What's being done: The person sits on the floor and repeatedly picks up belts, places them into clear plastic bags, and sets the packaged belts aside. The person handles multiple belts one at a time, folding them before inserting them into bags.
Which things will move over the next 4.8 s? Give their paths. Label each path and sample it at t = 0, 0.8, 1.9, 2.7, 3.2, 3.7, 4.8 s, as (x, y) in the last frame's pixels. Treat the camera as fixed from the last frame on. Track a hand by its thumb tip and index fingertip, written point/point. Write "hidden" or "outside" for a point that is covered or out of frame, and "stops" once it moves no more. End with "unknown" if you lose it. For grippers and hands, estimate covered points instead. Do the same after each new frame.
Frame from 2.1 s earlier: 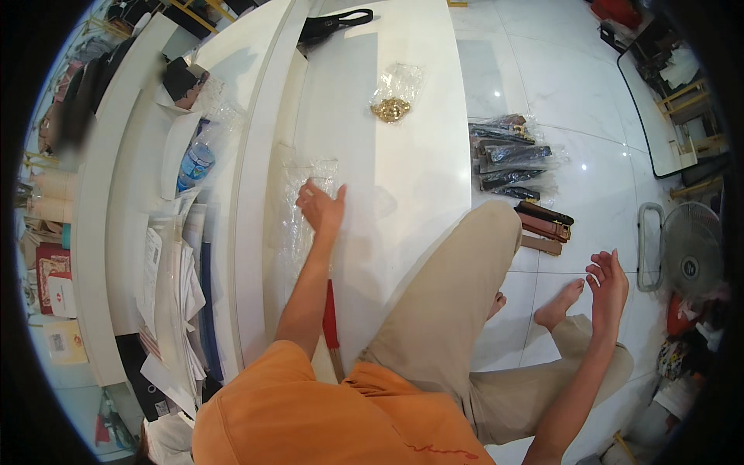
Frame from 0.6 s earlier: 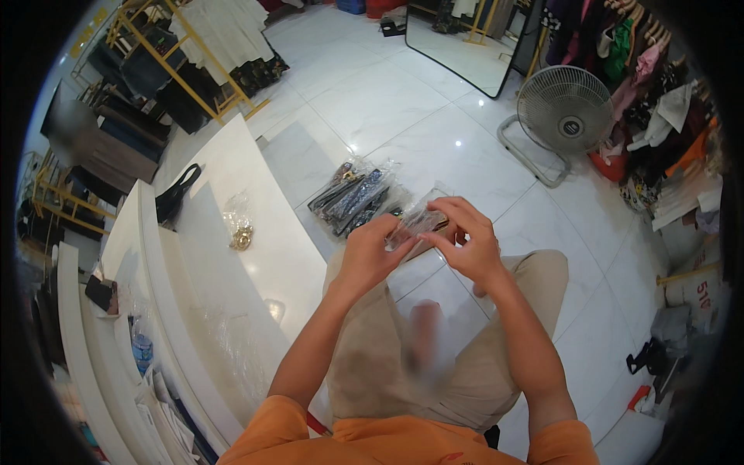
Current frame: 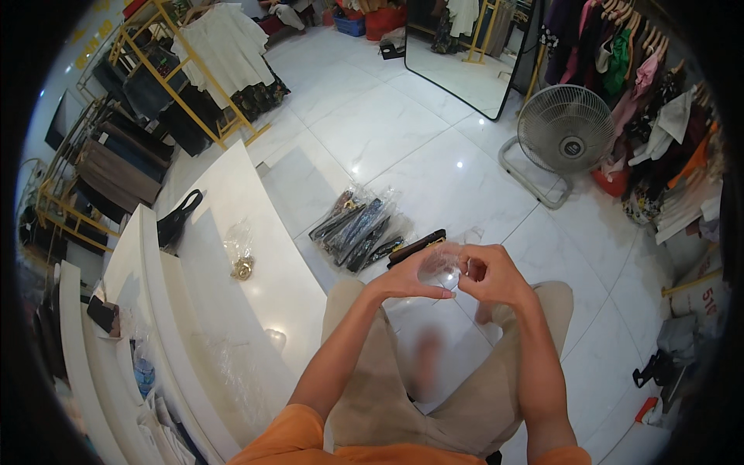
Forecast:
tan folded belt: (420, 274) (420, 274) (412, 296) (511, 166) (481, 220) (464, 243) (437, 274)
clear plastic bag: (442, 267) (454, 279) (377, 221) (427, 269) (430, 285) stops
left hand: (450, 297)/(457, 251) (460, 298)/(462, 284) (388, 232)/(394, 219) (428, 273)/(455, 275) (444, 287)/(467, 289) (443, 287)/(465, 287) (451, 301)/(465, 294)
right hand: (464, 280)/(466, 272) (476, 281)/(467, 274) (448, 259)/(450, 266) (517, 171)/(520, 164) (473, 246)/(477, 230) (474, 252)/(484, 226) (461, 262)/(461, 247)

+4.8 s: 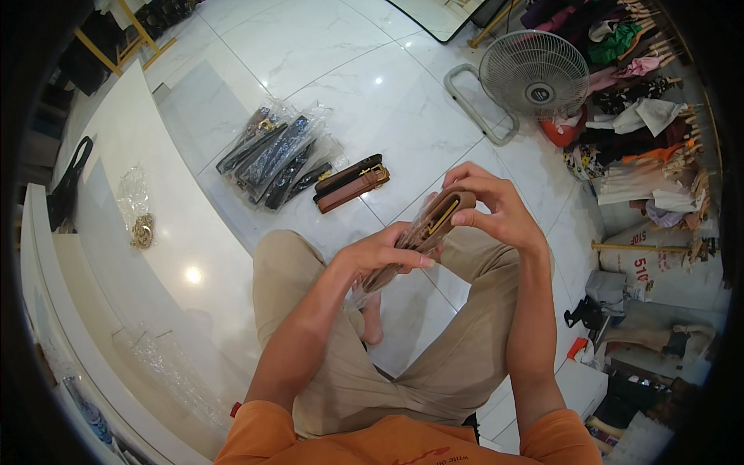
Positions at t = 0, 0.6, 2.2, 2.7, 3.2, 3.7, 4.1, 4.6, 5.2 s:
tan folded belt: (418, 236) (427, 222) (424, 230) (418, 233) (418, 216) (418, 184) (308, 145) (255, 153) (256, 151)
clear plastic bag: (405, 244) (418, 231) (419, 234) (420, 230) (424, 208) (424, 175) (308, 141) (261, 148) (258, 148)
left hand: (429, 266)/(439, 252) (437, 251)/(435, 239) (434, 250)/(442, 247) (435, 247)/(437, 242) (430, 229)/(431, 215) (413, 203)/(405, 195) (303, 157)/(294, 154) (257, 174)/(251, 170) (237, 177)/(223, 176)
right hand: (451, 221)/(446, 198) (451, 182)/(459, 186) (463, 185)/(456, 174) (464, 190)/(461, 188) (495, 150)/(489, 144) (462, 152)/(457, 154) (363, 126)/(362, 133) (268, 141)/(277, 140) (363, 174)/(373, 186)

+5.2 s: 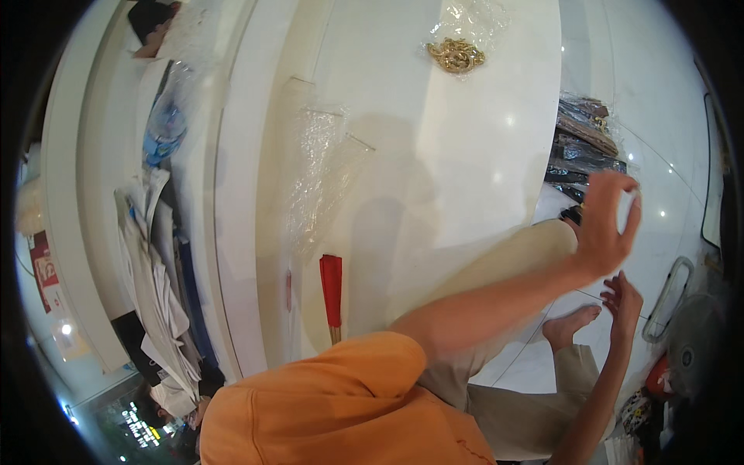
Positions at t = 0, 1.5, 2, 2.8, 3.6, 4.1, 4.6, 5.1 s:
brown belt with squared gold buckle: (575, 233) (575, 233) (575, 233) (575, 233) (575, 244) (571, 257) (695, 372) (644, 394)
clear plastic bag: (316, 174) (548, 366) (616, 378) (615, 331) (616, 285) (619, 287) (616, 339) (533, 396)
left hand: (635, 203)/(631, 185) (599, 368)/(610, 367) (583, 409)/(630, 347) (619, 323)/(628, 303) (626, 297)/(632, 279) (627, 300)/(632, 282) (619, 336)/(629, 331) (578, 388)/(588, 383)
right hand: (623, 271)/(612, 279) (602, 360)/(617, 360) (593, 374)/(616, 366) (658, 346)/(651, 338) (588, 237)/(574, 246) (578, 249)/(575, 252) unknown

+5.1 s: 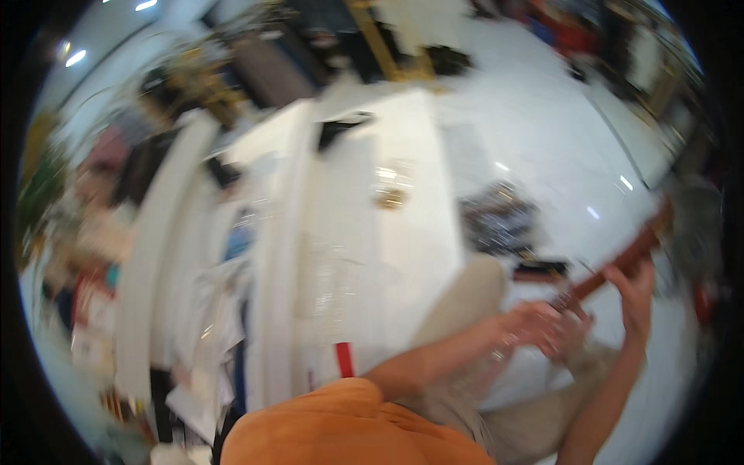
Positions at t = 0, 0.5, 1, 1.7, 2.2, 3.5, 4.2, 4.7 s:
brown belt with squared gold buckle: (613, 267) (581, 295) (559, 315) (546, 317) (550, 305) (542, 309) (538, 324) (550, 300)
clear plastic bag: (517, 343) (548, 317) (539, 325) (540, 317) (540, 311) (540, 312) (550, 308) (570, 279)
left hand: (549, 314)/(570, 317) (566, 311)/(584, 314) (555, 315)/(573, 319) (557, 282)/(584, 310) (554, 265)/(590, 292) (561, 296)/(565, 294) (566, 302)/(569, 296) (570, 287)/(573, 278)
right hand: (608, 269)/(613, 254) (626, 258)/(622, 255) (587, 286)/(592, 277) (570, 285)/(569, 277) (581, 260)/(575, 264) (578, 268)/(573, 268) (597, 269)/(594, 268) (585, 271)/(583, 262)

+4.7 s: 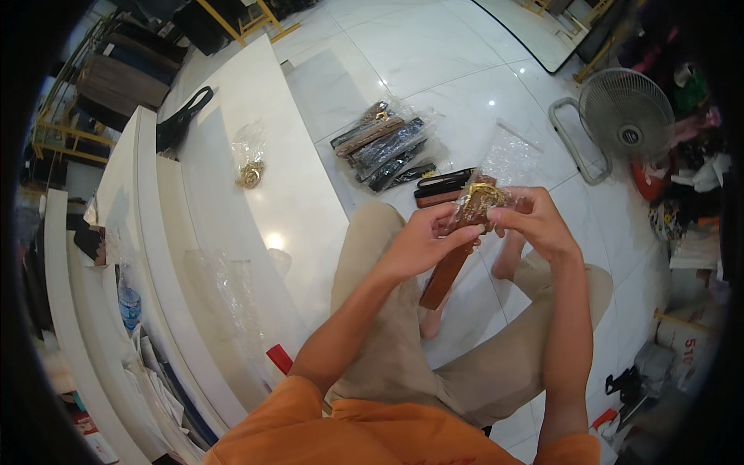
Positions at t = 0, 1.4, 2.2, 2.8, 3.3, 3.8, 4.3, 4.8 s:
brown belt with squared gold buckle: (459, 241) (374, 146) stops
clear plastic bag: (477, 209) (381, 142) stops
clear plastic bag: hidden (213, 257) (236, 297) (250, 282) (443, 259) (501, 253) (506, 240) (498, 208)
left hand: (478, 232)/(480, 214) (399, 168)/(395, 161) (258, 268)/(226, 269) (263, 272)/(256, 272) (422, 261)/(412, 219) (451, 245)/(442, 217) (448, 221)/(448, 200) (449, 201)/(458, 164)
right hand: (495, 206)/(488, 190) (429, 131)/(437, 140) (467, 205)/(465, 210) (469, 212)/(466, 211) (465, 238)/(462, 220) (496, 230)/(496, 223) (500, 226)/(501, 220) (503, 230)/(506, 215)

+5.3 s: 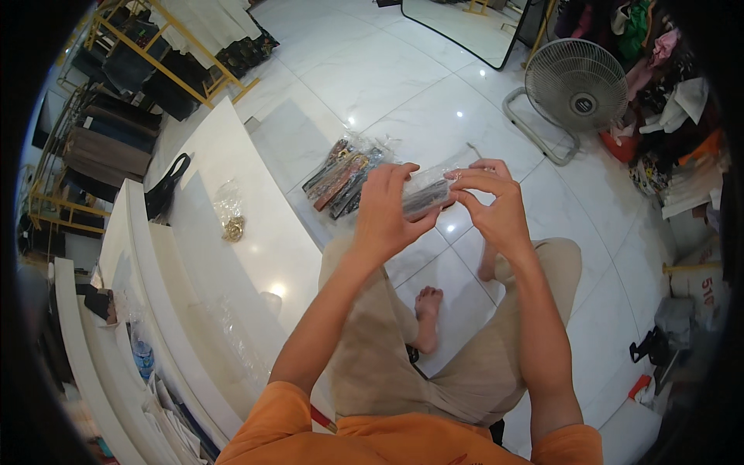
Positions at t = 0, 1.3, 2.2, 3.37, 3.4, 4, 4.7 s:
reddish-brown belt with round buckle: (411, 218) (411, 218) (486, 155) (504, 175) (501, 178) (452, 212) (425, 233)
clear plastic bag: (427, 189) (353, 170) (375, 180) (441, 250) (440, 249) (424, 245) (412, 229)
left hand: (437, 210)/(420, 169) (401, 170)/(395, 171) (422, 194)/(429, 187) (466, 270)/(475, 261) (466, 269)/(474, 261) (458, 265)/(464, 254) (453, 246)/(460, 231)
right hand: (456, 197)/(452, 189) (439, 219)/(439, 229) (504, 152)/(506, 148) (483, 202)/(486, 182) (481, 204)/(484, 183) (451, 215)/(458, 197) (452, 212)/(457, 208)

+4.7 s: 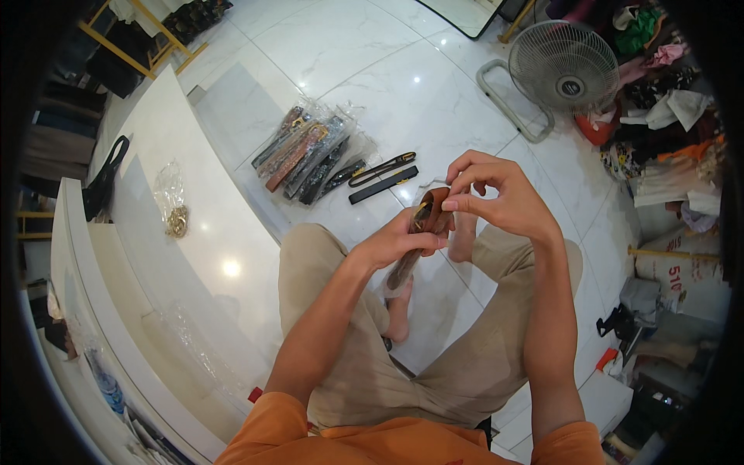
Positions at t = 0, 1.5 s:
reddish-brown belt with round buckle: (418, 236) (330, 190)
clear plastic bag: (414, 242) (439, 176)
left hand: (445, 244)/(449, 223) (438, 198)/(440, 197)
right hand: (449, 207)/(454, 200) (492, 127)/(490, 125)

